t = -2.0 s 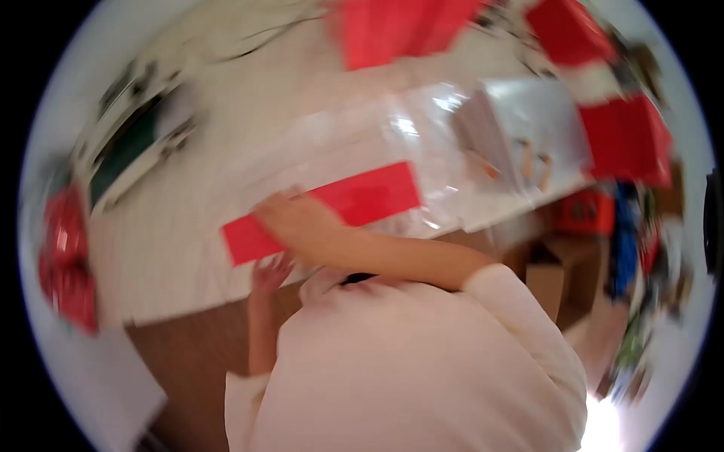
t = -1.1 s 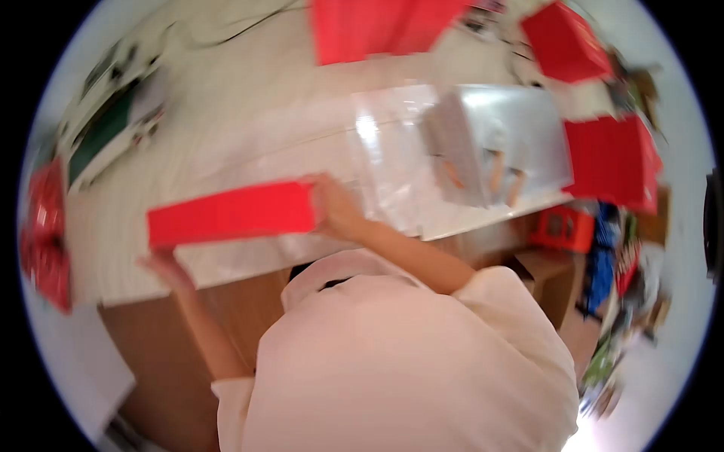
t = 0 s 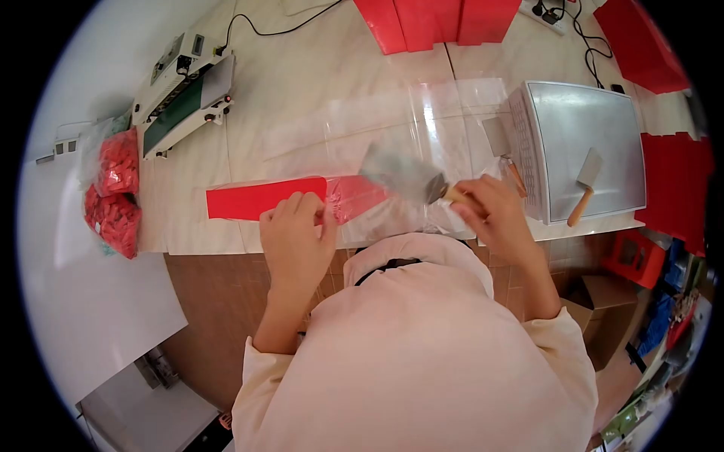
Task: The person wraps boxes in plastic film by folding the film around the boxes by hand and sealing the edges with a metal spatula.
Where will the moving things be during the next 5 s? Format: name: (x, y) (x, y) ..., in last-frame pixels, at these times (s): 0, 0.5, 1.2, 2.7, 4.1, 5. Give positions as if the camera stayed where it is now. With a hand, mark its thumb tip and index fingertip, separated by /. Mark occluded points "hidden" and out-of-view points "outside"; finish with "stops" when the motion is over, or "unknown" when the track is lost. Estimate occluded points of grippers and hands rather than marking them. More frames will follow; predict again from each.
red box in clear plastic film: (288, 198) (276, 198) (261, 203) (243, 206) (260, 205) (303, 184)
metal spatula with wooden handle: (428, 186) (335, 214) (284, 234) (311, 231) (398, 181) (569, 161)
left hand: (332, 206)/(317, 215) (313, 203)/(304, 213) (308, 233)/(304, 225) (298, 196)/(292, 192) (233, 183)/(221, 165) (223, 198)/(231, 184)
right hand: (459, 198)/(465, 181) (423, 221)/(423, 207) (379, 225)/(378, 209) (389, 232)/(381, 212) (445, 183)/(444, 172) (408, 207)/(415, 184)

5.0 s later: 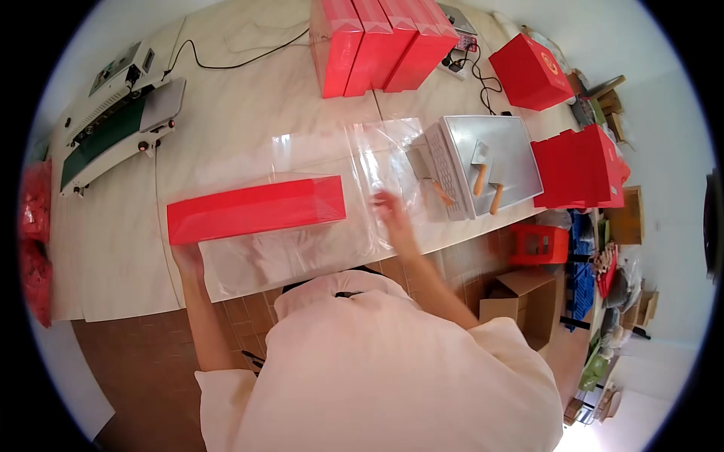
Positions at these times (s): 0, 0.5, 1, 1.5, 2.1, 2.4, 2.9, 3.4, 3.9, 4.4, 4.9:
red box in clear plastic film: (258, 210) (353, 205) (308, 224) (270, 261) (248, 265) (263, 251) (272, 247) (258, 252) (254, 250) stops
metal spatula with wooden handle: (498, 186) (498, 186) (498, 186) (498, 186) (498, 186) (496, 182) (497, 182) (390, 247) (364, 251) (347, 243) (394, 224)
left hand: (173, 224)/(180, 210) (279, 257)/(276, 209) (324, 297)/(303, 273) (191, 290)/(178, 284) (151, 269)/(163, 245) (144, 261)/(142, 244) (331, 255)/(323, 257) (321, 254)/(315, 253) (295, 240)/(289, 234) (295, 253)/(300, 246) (296, 260)/(299, 251)
right hand: (380, 210)/(380, 192) (427, 177)/(411, 162) (261, 132)/(249, 143) (331, 176)/(323, 176) (347, 205)/(335, 202) (495, 182)/(502, 177) (496, 194)/(497, 193) (426, 247)/(424, 233) (398, 255)/(400, 242) (378, 246)/(383, 237) (424, 229)/(420, 222)

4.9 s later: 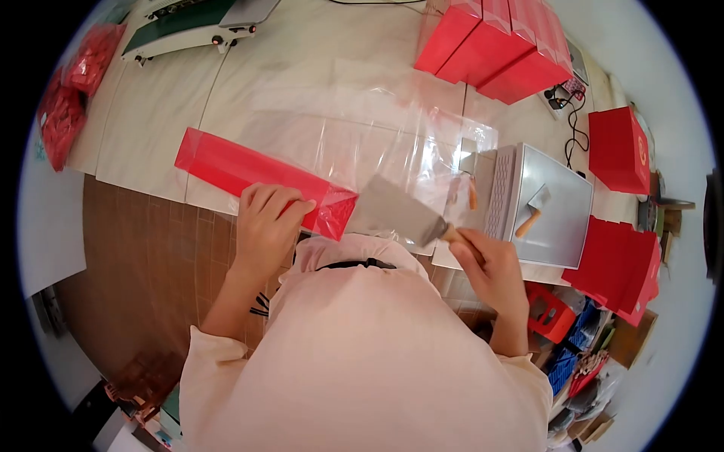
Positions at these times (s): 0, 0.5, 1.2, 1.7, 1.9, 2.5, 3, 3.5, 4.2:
metal spatula with wooden handle: (423, 225) (366, 220) (346, 237) (347, 240) (356, 242) (349, 271) (348, 256) (363, 249) (292, 221)
left hand: (301, 211)/(308, 204) (306, 237)/(306, 225) (308, 257)/(310, 241) (311, 235)/(302, 230) (312, 232)/(303, 223) (322, 222)/(312, 211) (322, 223)/(312, 212) (255, 113)/(264, 116) (158, 155)/(186, 135)
right hand: (452, 247)/(452, 238) (391, 248)/(399, 237) (366, 270)/(374, 256) (366, 268)/(377, 262) (376, 272)/(387, 268) (369, 295)/(376, 284) (364, 282)/(374, 275) (375, 279)/(385, 271) (301, 242)/(303, 234)

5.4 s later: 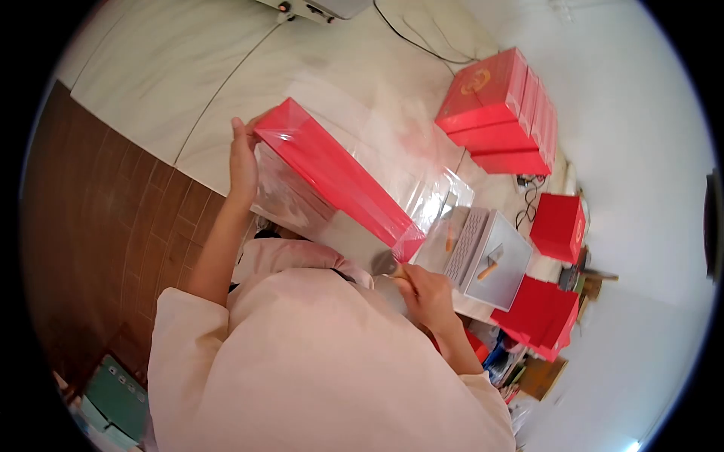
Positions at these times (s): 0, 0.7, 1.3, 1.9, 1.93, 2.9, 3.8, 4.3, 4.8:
red box in clear plastic film: (337, 179) (310, 191) (309, 187) (319, 192) (321, 193) (356, 205) (336, 184) (372, 144) (394, 191)
metal spatula with wooden handle: (386, 266) (275, 119) (331, 179) (307, 129) (314, 135) (500, 293) (492, 284) stops
left hand: (232, 118)/(269, 110) (240, 124)/(273, 123) (244, 127)/(272, 116) (243, 130)/(266, 118) (246, 128)/(266, 115) (347, 194)/(353, 167) (260, 202)/(266, 196) (298, 185)/(315, 198) (290, 100)/(313, 89)
right hand: (396, 277)/(401, 268) (292, 133)/(314, 135) (354, 198)/(361, 195) (324, 147)/(344, 147) (332, 154)/(352, 155) (498, 299)/(490, 302) (292, 180)/(312, 118) (389, 193)/(471, 119) (418, 260)/(446, 238)

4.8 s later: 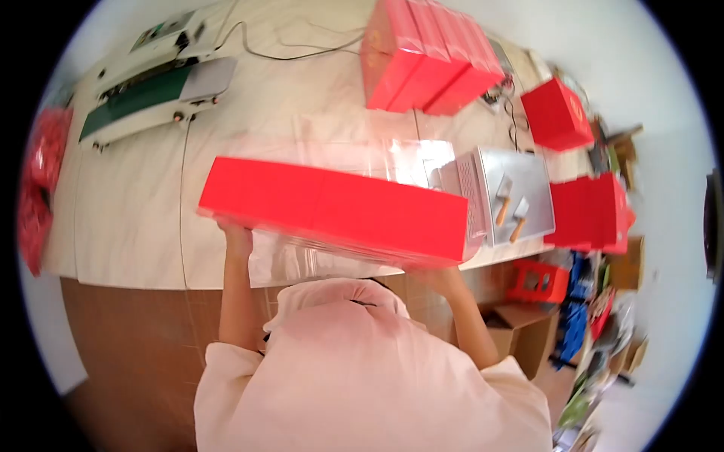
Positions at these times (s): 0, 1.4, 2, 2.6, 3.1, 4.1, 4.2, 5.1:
red box in clear plastic film: (336, 212) (389, 206) (369, 210) (346, 211) (349, 211) (346, 211) (344, 210) (350, 210)
metal spatula with wooden handle: (503, 199) (504, 198) (504, 187) (467, 219) (452, 220) (473, 235) (453, 241) (443, 208)
left hand: (205, 205)/(223, 177) (461, 209)/(440, 220) (429, 207)/(421, 218) (414, 206)/(404, 212) (421, 246)/(426, 233) (414, 213)/(408, 211) (409, 210)/(405, 207) (420, 182)/(421, 168)
right hand: (397, 261)/(410, 223) (496, 203)/(508, 210) (510, 199)/(509, 202) (489, 224)/(486, 220) (475, 226)/(474, 223) (494, 240)/(491, 232) (479, 244)/(475, 237) (468, 213)/(466, 206)

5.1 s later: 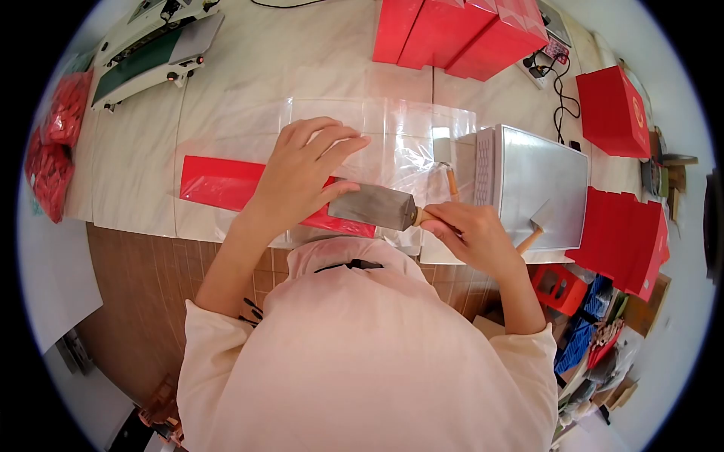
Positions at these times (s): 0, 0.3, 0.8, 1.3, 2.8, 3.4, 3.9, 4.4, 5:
red box in clear plastic film: (278, 195) (280, 197) (282, 196) (284, 182) (274, 200) (267, 212) (257, 214) (252, 207) (249, 208)
metal spatula with wooden handle: (396, 210) (396, 212) (523, 191) (518, 201) hidden (521, 204) stops
metal spatula with wooden handle: (537, 226) (537, 226) (537, 226) (537, 226) hidden (538, 232) (497, 205) (393, 254) (351, 229)
left hand: (355, 174)/(355, 156) (346, 197)/(347, 194) (145, 193)/(149, 174) (168, 174)/(179, 157) (342, 248)/(323, 245) (273, 240)/(275, 237) (334, 245)/(322, 242) (308, 232)/(297, 235) (287, 229)/(292, 221)
right hand: (425, 226)/(429, 214) (425, 225)/(428, 218) (542, 206)/(528, 215) (503, 201)/(519, 202) (175, 179)/(183, 180) (540, 233)/(549, 243) (501, 222)/(503, 218) (421, 269)/(428, 263) (379, 244)/(386, 236)

